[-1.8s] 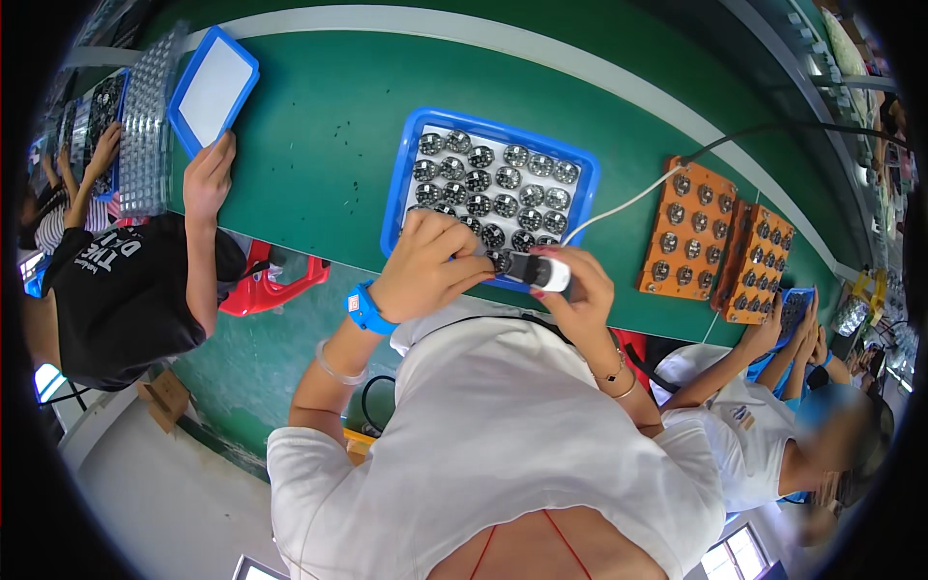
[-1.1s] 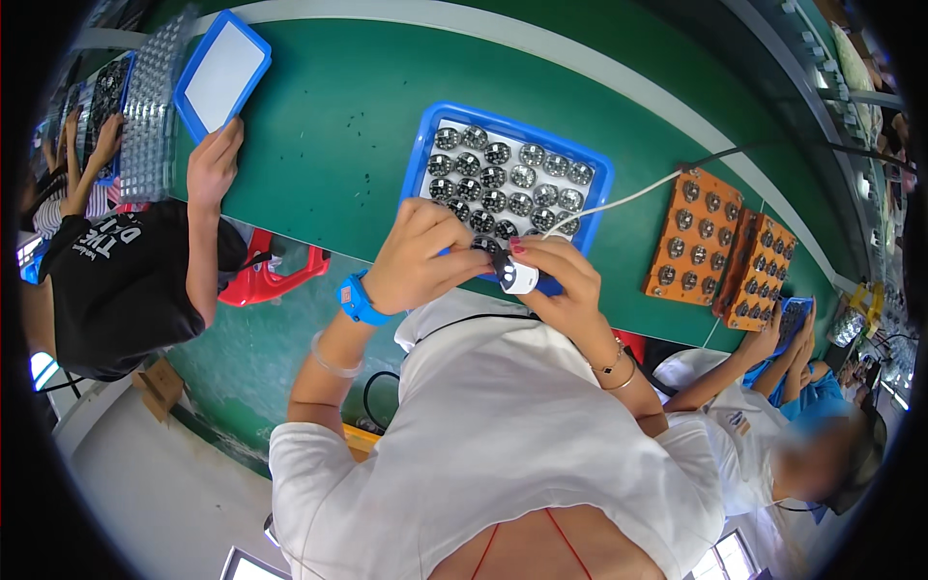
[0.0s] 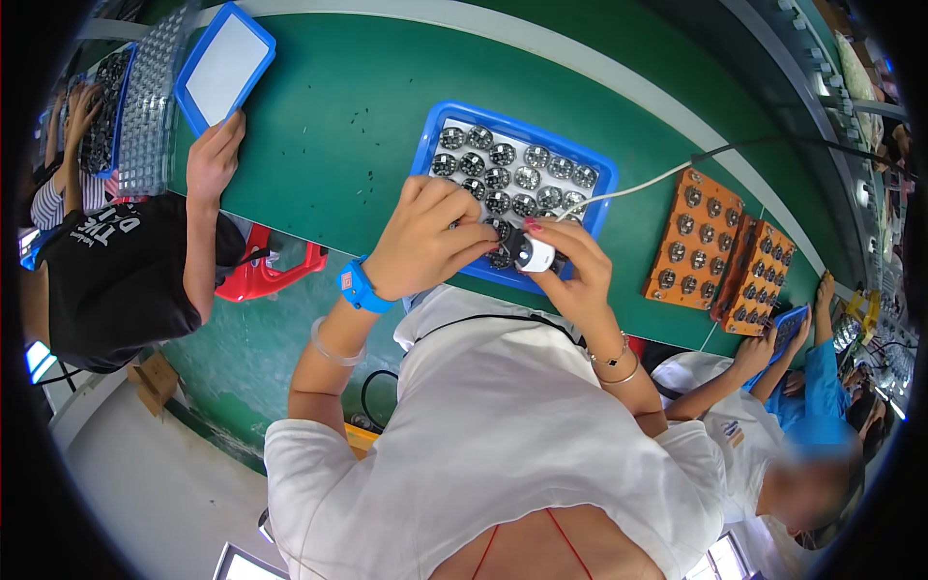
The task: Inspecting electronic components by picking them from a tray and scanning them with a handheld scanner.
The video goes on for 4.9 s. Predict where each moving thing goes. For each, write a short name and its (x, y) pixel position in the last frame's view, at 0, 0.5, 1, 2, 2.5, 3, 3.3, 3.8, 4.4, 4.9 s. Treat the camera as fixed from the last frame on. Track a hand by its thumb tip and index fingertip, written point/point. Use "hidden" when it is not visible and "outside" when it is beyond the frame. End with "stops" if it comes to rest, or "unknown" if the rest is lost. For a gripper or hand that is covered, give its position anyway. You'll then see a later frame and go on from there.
white and black corded handheld scanner: (532, 252) (554, 224) (552, 217) (581, 183) (556, 173) (593, 158) (559, 159) (550, 152) (521, 187) (560, 186)
round metal component: hidden hidden hidden (501, 187) (524, 162) (510, 159) (508, 159) hidden hidden hidden
left hand: (487, 250)/(488, 238) (497, 227)/(491, 215) (493, 226)/(492, 215) (502, 204)/(498, 194) (515, 183)/(514, 172) (503, 176)/(505, 162) (476, 159)/(478, 144) (484, 160)/(485, 148) (479, 191)/(479, 180) (475, 192)/(473, 179)
right hand: (524, 265)/(535, 229) (546, 242)/(558, 203) (547, 236)/(560, 200) (576, 200)/(591, 161) (549, 192)/(556, 150) (588, 176)/(602, 139) (553, 180)/(566, 140) (548, 173)/(562, 135) (524, 208)/(527, 166) (552, 207)/(568, 167)

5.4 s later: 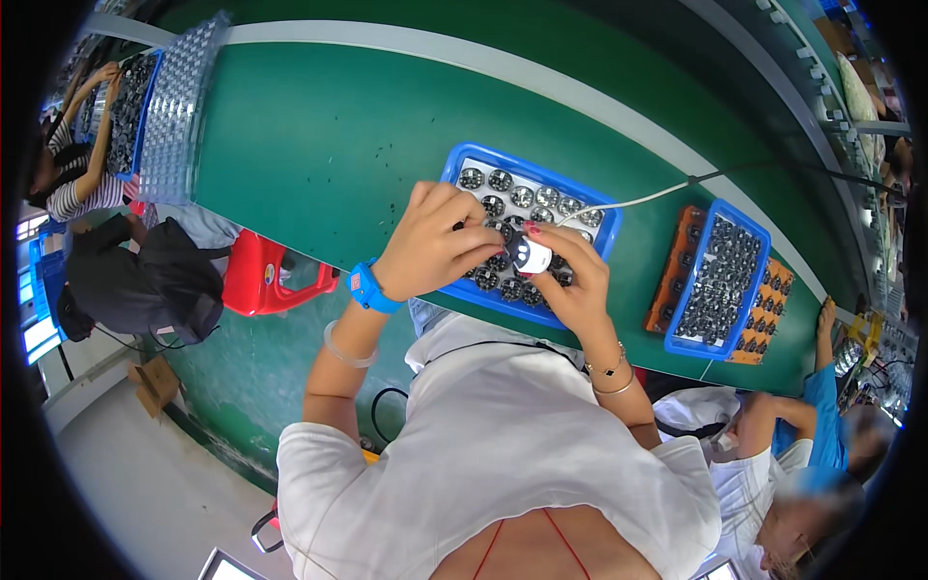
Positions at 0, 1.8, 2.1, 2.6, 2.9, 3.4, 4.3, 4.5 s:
white and black corded handheld scanner: (528, 254) (501, 295) (526, 284) (482, 284) (506, 270) (491, 258) (517, 236) (508, 237)
left hand: (493, 256)/(496, 244) (465, 293)/(471, 283) (458, 293)/(463, 280) (449, 289)/(448, 276) (443, 284)/(441, 271) (453, 261)/(451, 250) (469, 246)/(464, 233) (472, 245)/(471, 234)
right hand: (529, 270)/(530, 233) (504, 309)/(503, 276) (520, 301)/(527, 264) (485, 298)/(479, 264) (503, 288)/(503, 253) (495, 275)/(490, 238) (517, 254)/(518, 217) (512, 257)/(507, 218)

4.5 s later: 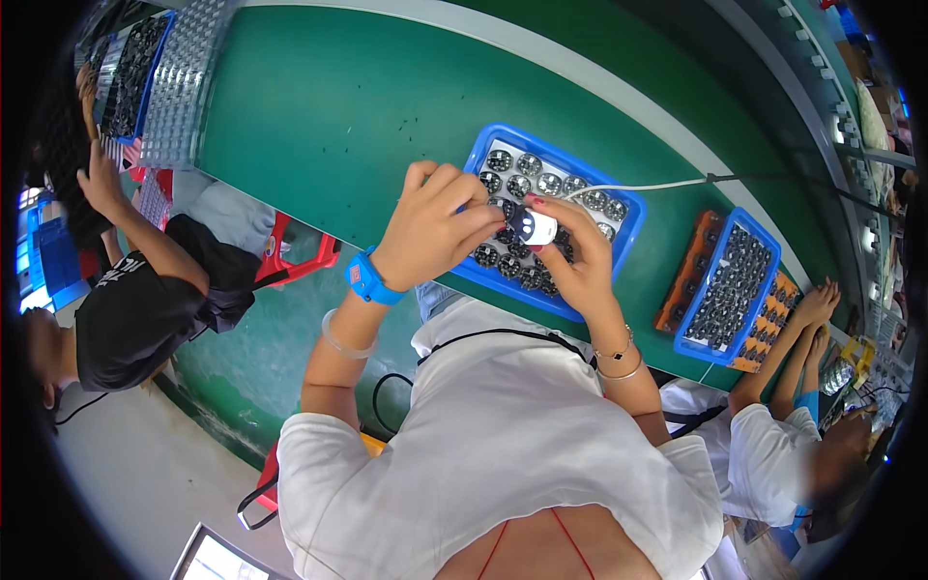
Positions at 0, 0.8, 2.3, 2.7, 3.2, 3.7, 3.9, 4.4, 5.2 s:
white and black corded handheld scanner: (532, 225) (532, 204) (660, 197) (762, 314) (733, 348) (726, 347) (725, 349) (735, 354) (677, 236)
blue tray of round components: (539, 219) (539, 219) (518, 224) (530, 208) (638, 75) (638, 31) stops
blue tray of round components: (728, 287) (728, 287) (728, 287) (728, 287) (728, 287) (728, 287) (727, 285) (702, 276) (562, 240)
left hand: (495, 231)/(496, 220) (495, 210)/(496, 199) (459, 188)/(458, 148) (484, 275)/(493, 194) (596, 115)/(617, 43) (704, 170)/(705, 157) (710, 211)/(709, 205) (648, 209)/(657, 191) (452, 272)/(446, 251)
right hand: (534, 245)/(534, 205) (535, 223)/(538, 183) (666, 221)/(683, 193) (760, 327)/(769, 323) (730, 361)/(735, 358) (722, 360)/(728, 357) (722, 363)/(725, 360) (730, 368)/(735, 359) (687, 253)/(704, 234)

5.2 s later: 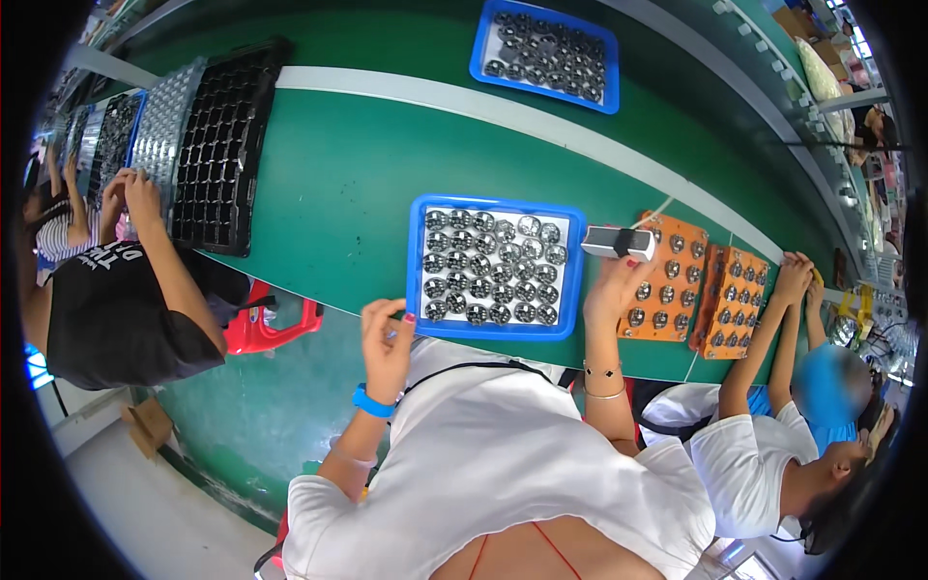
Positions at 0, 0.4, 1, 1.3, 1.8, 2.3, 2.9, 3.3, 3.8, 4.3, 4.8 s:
white and black corded handheld scanner: (619, 242) (623, 255) (617, 263) (601, 247) (617, 248) (596, 272) (623, 271) (587, 293) (591, 289) (585, 316) (577, 316)
left hand: (408, 316)/(401, 297) (399, 217)/(400, 197) (559, 244)/(543, 237) (554, 250)/(548, 246) (558, 250)/(559, 240) (555, 279)/(552, 268) (554, 273)/(552, 263) (543, 297)/(545, 282) (550, 295)/(553, 285) (540, 313)/(540, 305) (548, 316)/(545, 307)
right hand: (631, 256)/(648, 234) (632, 266)/(647, 245) (626, 274)/(640, 254) (611, 260)/(624, 231) (620, 260)/(632, 234) (596, 283)/(610, 247) (630, 286)/(639, 256) (586, 304)/(596, 276) (585, 303)/(604, 273) (578, 326)/(595, 299) (573, 327)/(586, 301)

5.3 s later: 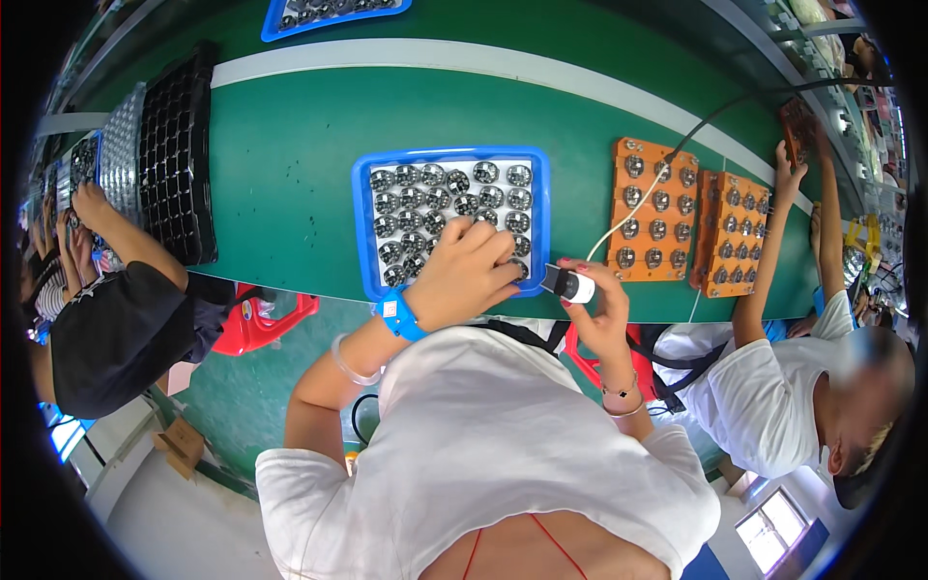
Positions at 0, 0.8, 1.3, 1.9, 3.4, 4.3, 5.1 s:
white and black corded handheld scanner: (570, 284) (592, 271) (532, 291) (546, 265) (530, 240) (540, 219) (533, 182)
round metal component: hidden hidden (505, 273) (489, 271) stops
left hand: (517, 284)/(512, 276) (510, 291)/(509, 280) (495, 292)/(498, 285) (494, 267)/(489, 259) (490, 247)/(493, 238) (502, 227)/(502, 217) (499, 193)/(497, 185)
right hand: (563, 297)/(579, 266) (583, 290)/(606, 256) (532, 302)/(531, 275) (543, 280)/(547, 248) (530, 254)/(529, 221) (538, 234)/(543, 198) (534, 201)/(537, 163)

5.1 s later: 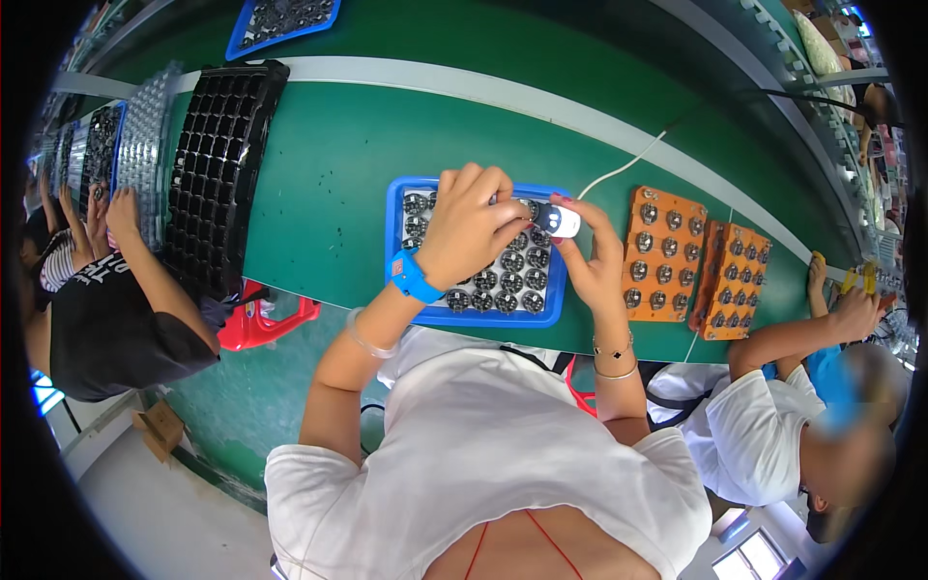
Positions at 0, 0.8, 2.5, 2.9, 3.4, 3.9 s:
white and black corded handheld scanner: (557, 220) (545, 221) (535, 252) (569, 244) (527, 274) (559, 271)
left hand: (525, 228)/(524, 220) (498, 228)/(492, 214) (500, 259)/(499, 250) (496, 254)/(495, 246) (493, 279)/(494, 270) (494, 275)/(494, 265)
right hand: (556, 238)/(563, 204) (545, 238)/(551, 203) (539, 267)/(545, 234) (561, 264)/(581, 230) (533, 288)/(534, 258) (556, 288)/(570, 254)

